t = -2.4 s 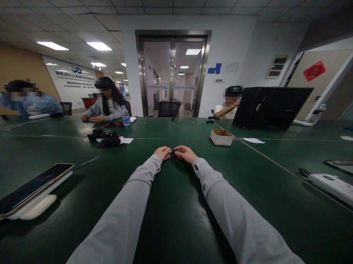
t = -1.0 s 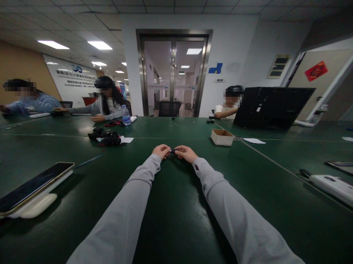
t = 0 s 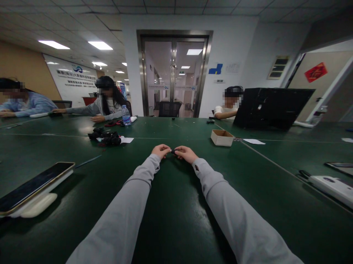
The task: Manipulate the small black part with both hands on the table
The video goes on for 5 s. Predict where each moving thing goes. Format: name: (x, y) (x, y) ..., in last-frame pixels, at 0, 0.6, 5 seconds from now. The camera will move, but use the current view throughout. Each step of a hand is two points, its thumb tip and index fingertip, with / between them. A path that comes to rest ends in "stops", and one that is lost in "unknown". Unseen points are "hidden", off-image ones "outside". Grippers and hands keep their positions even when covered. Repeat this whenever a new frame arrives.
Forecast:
small black part with metal tip: (173, 152) (171, 155) (162, 151)
left hand: (171, 150)/(170, 150) (175, 149)/(169, 152) (164, 152)/(163, 153)
right hand: (174, 152)/(174, 150) (169, 160)/(171, 155) unknown

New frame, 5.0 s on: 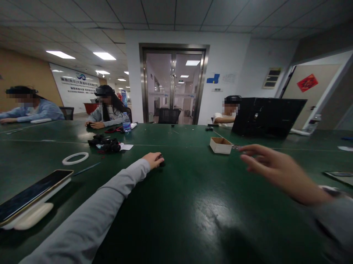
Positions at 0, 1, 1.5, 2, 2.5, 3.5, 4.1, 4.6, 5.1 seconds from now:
small black part with metal tip: (162, 158) (170, 152) (174, 153) (173, 153) stops
left hand: (164, 159)/(162, 160) (171, 151)/(172, 151) (175, 154)/(172, 153) (174, 155)/(173, 153) (174, 155)/(173, 153) (171, 150)/(169, 153) (169, 150)/(168, 155) (168, 149)/(169, 153) (168, 153)/(170, 152)

